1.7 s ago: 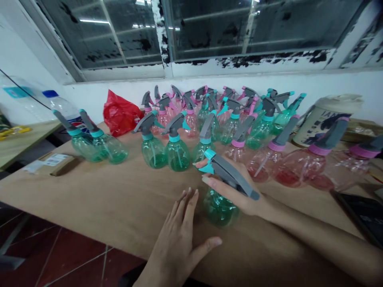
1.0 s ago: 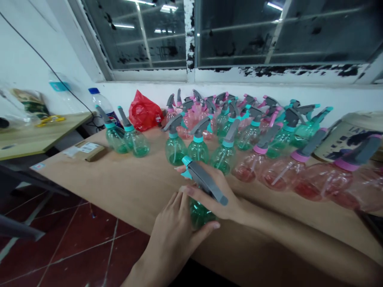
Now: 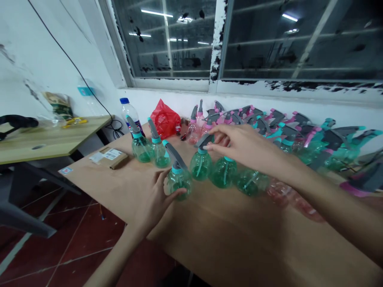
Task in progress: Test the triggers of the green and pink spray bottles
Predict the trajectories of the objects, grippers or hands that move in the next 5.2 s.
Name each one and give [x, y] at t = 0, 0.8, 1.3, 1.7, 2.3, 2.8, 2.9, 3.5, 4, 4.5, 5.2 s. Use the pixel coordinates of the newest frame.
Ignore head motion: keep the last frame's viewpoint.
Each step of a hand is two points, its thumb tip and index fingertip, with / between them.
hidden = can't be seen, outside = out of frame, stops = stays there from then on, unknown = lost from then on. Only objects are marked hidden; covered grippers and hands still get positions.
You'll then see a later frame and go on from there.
green spray bottle: [178, 178] [178, 153] [180, 151] stops
green spray bottle: [201, 160] [201, 161] [201, 177] [226, 217] [282, 245] [294, 239] [295, 239] [295, 233] stops
left hand: [182, 187]/[172, 169] [182, 159]/[173, 147] [187, 189]/[183, 173] [237, 240]/[227, 201] outside/[290, 232] [275, 279]/[261, 218] [271, 273]/[260, 218] [256, 249]/[254, 216] [254, 243]/[251, 213] stops
right hand: [207, 148]/[207, 138] [191, 136]/[204, 142] [205, 158]/[202, 159] [259, 228]/[228, 201] [298, 253]/[275, 215] [301, 221]/[289, 208] [305, 222]/[292, 209] [311, 216]/[300, 214] [301, 213]/[287, 195] [304, 217]/[290, 195] [302, 217]/[290, 204]

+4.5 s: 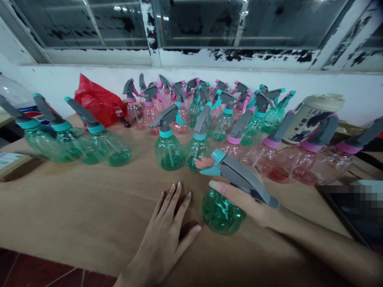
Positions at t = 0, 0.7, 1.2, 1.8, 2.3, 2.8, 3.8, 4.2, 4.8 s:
right hand: [212, 188]/[200, 167] [210, 189]/[201, 177] [211, 187]/[206, 180] [211, 190]/[199, 168] [212, 187]/[202, 180] [209, 189]/[201, 174] [212, 181]/[213, 187] [209, 186]/[202, 176] [212, 186]/[200, 173]

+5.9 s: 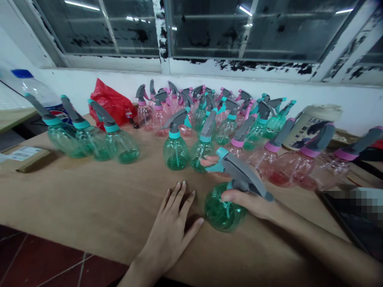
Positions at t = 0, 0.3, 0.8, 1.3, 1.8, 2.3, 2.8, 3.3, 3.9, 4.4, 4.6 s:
green spray bottle: [227, 199] [225, 204] [191, 205] [137, 170] [140, 154] [146, 147] [146, 147] stops
green spray bottle: [176, 147] [176, 147] [176, 147] [176, 147] [176, 147] [175, 149] [176, 149] [175, 158] [203, 209] [230, 209] [234, 203]
left hand: [199, 218]/[195, 193] [200, 220]/[196, 195] [173, 237]/[172, 208] [128, 217]/[124, 194] [146, 166]/[134, 152] [146, 159]/[137, 143] [146, 158]/[137, 143] [145, 164]/[138, 148] [216, 241]/[202, 190] [252, 245]/[221, 192] [230, 240]/[209, 187]
right hand: [218, 195]/[207, 164] [222, 208]/[217, 165] [189, 206]/[189, 187] [123, 164]/[136, 155] [146, 165]/[154, 151] [166, 151]/[180, 139] [166, 152]/[183, 139] [166, 164]/[180, 147] [219, 235]/[201, 183] [219, 189]/[212, 172] [222, 181]/[213, 170]

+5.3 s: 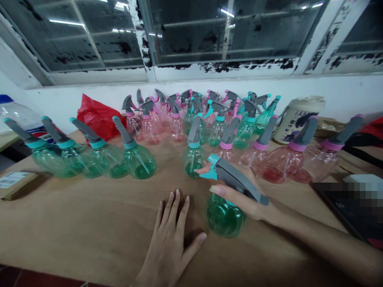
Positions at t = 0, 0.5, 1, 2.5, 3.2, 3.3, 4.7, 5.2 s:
right hand: [211, 187]/[200, 178] [207, 190]/[195, 167] [205, 193]/[194, 174] [205, 188]/[195, 170] [204, 187]/[212, 192] [205, 188]/[205, 183] [207, 187]/[205, 181] [207, 187]/[200, 174]

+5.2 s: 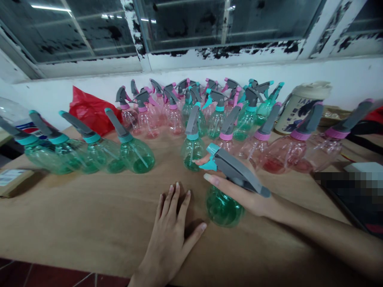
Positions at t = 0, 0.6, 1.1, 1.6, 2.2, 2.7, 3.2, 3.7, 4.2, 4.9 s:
green spray bottle: [226, 197] [226, 198] [227, 198] [226, 199] [179, 210] [163, 204] [165, 170] [162, 154] [162, 152] [163, 151]
green spray bottle: [193, 148] [193, 148] [193, 148] [193, 148] [193, 148] [193, 148] [193, 148] [193, 148] [192, 151] [200, 207]
left hand: [199, 222]/[191, 193] [199, 222]/[190, 192] [199, 222]/[190, 193] [199, 223]/[190, 194] [194, 233]/[176, 195] [172, 221]/[159, 193] [165, 181]/[158, 161] [162, 163]/[152, 151] [161, 160]/[151, 147] [205, 228]/[189, 183]
right hand: [206, 180]/[199, 167] [205, 181]/[205, 180] [206, 186]/[199, 168] [205, 185]/[196, 165] [156, 195]/[153, 173] [131, 208]/[142, 163] [194, 158]/[200, 150] [191, 152]/[205, 131] [185, 151]/[198, 143] [213, 225]/[199, 190]

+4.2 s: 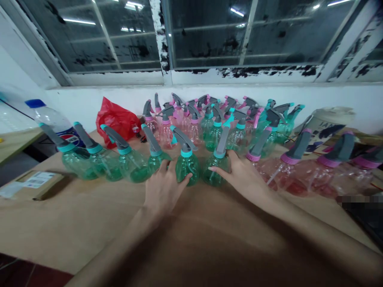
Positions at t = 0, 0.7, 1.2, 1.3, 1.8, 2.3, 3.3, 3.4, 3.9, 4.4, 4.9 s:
green spray bottle: [217, 166] [237, 229] [276, 259] [278, 260] [273, 241] [277, 232] [278, 228] [279, 228] [279, 227] [281, 228] [278, 227]
left hand: [187, 173]/[177, 159] [240, 250]/[221, 201] [284, 283]/[249, 220] outside/[248, 221] [235, 253]/[221, 212] [231, 247]/[222, 214] stops
right hand: [212, 166]/[222, 158] [256, 250]/[234, 210] [273, 256]/[247, 209] [269, 245]/[249, 213] [256, 208]/[245, 194] [258, 202]/[250, 193] [258, 204]/[243, 189] [257, 203]/[243, 187] [256, 203]/[243, 193] [260, 205]/[250, 198] [255, 201]/[242, 181]

